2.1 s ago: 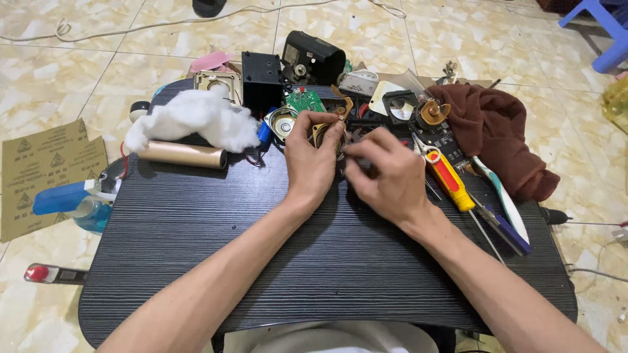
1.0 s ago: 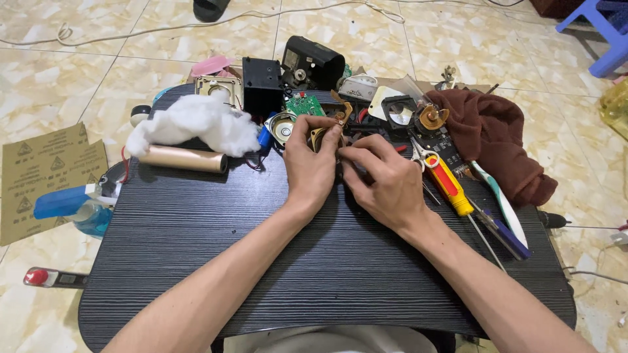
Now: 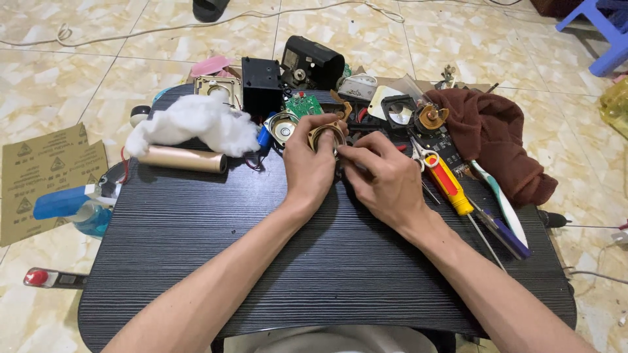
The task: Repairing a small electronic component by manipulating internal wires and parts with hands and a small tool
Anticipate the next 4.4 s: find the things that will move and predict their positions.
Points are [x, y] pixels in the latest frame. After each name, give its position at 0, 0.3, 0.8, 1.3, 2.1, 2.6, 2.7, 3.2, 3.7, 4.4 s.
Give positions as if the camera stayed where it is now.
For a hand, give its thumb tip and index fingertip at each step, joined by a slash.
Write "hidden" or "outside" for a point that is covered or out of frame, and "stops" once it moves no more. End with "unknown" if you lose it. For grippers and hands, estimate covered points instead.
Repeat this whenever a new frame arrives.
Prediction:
left hand: [329, 133]/[337, 116] [328, 136]/[333, 119] [329, 134]/[330, 121] [326, 136]/[328, 120] [325, 135]/[326, 121] [324, 133]/[324, 121] [323, 134]/[325, 122] [323, 132]/[323, 120] [333, 134]/[334, 109] [328, 129]/[325, 111]
right hand: [344, 159]/[339, 153] [341, 167]/[336, 160] [336, 171]/[333, 162] [334, 174]/[335, 162] [341, 160]/[346, 158] [334, 172]/[335, 167] [340, 164]/[344, 160] [337, 170]/[333, 163] [343, 162]/[338, 153] [338, 170]/[329, 160]

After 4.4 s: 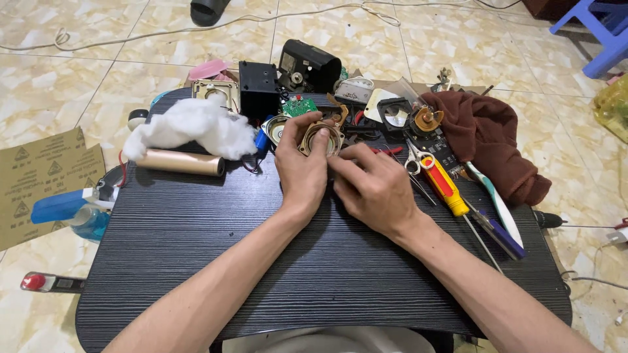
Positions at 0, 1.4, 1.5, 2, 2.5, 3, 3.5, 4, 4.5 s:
right hand: [334, 172]/[326, 161] [346, 159]/[339, 149] [339, 171]/[329, 159] [340, 159]/[334, 152] [336, 170]/[334, 163] [336, 168]/[332, 159] [342, 160]/[338, 153] stops

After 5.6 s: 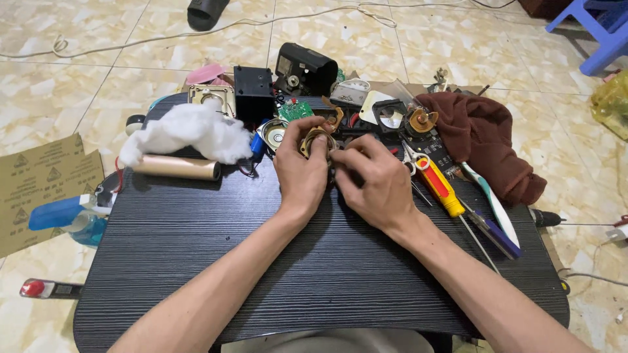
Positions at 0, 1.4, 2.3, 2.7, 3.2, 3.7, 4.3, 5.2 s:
small brass-framed speaker driver: [318, 145] [317, 143] [321, 143] [326, 146] [330, 148] stops
left hand: [322, 139]/[324, 120] [318, 137]/[317, 120] [325, 133]/[330, 118] [329, 136]/[332, 124] [335, 142]/[341, 129] [339, 147]/[346, 134] stops
right hand: [339, 165]/[334, 158] [344, 160]/[337, 149] [349, 146]/[345, 144] [357, 141]/[353, 136] [350, 150]/[354, 140] [353, 148]/[359, 133] stops

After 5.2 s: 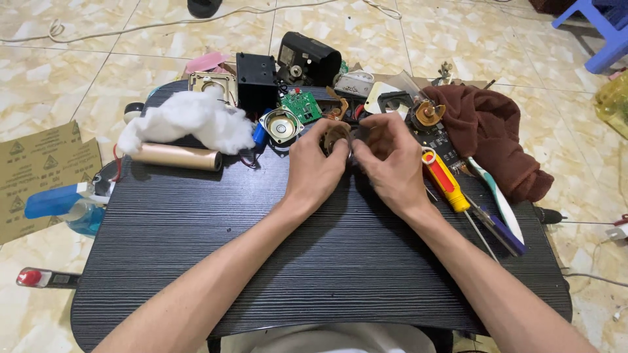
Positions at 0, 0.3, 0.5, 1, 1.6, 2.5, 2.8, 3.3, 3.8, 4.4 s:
left hand: [341, 141]/[349, 126] [347, 148]/[355, 134] [339, 140]/[344, 126] [342, 141]/[348, 127] [345, 143]/[352, 131] [341, 139]/[350, 128] [341, 138]/[347, 127] [343, 140]/[348, 130] [340, 137]/[343, 125] [336, 133]/[337, 120]

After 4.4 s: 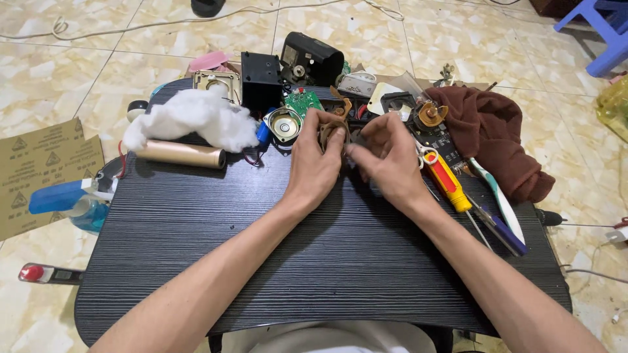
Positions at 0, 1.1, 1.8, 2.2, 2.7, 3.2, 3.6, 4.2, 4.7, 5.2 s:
left hand: [340, 131]/[341, 118] [336, 130]/[334, 119] [344, 133]/[350, 125] [338, 129]/[344, 113] [345, 132]/[351, 118] [345, 132]/[344, 121] [346, 134]/[346, 123] [343, 132]/[346, 121] [346, 138]/[347, 126] [344, 144]/[349, 134]
right hand: [349, 149]/[363, 130] [351, 140]/[367, 126] [347, 147]/[361, 140] [339, 157]/[340, 137] [346, 151]/[350, 140] [348, 151]/[354, 144] [350, 153]/[350, 145] [349, 153]/[351, 144] [345, 163]/[349, 152] [350, 153]/[358, 146]

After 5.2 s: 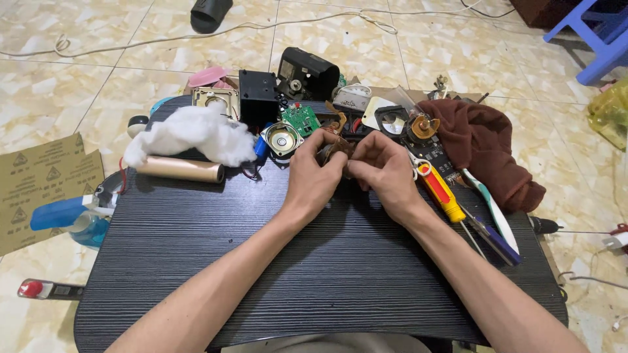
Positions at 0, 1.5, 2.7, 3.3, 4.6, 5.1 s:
left hand: [340, 157]/[345, 147] [330, 159]/[342, 143] [341, 148]/[341, 142] [359, 148]/[348, 143] [336, 143]/[341, 135] [333, 144]/[338, 137]
right hand: [346, 166]/[354, 159] [348, 159]/[350, 151] [350, 148]/[350, 153] [352, 150]/[354, 154] [345, 151]/[349, 153] [347, 159]/[351, 161]

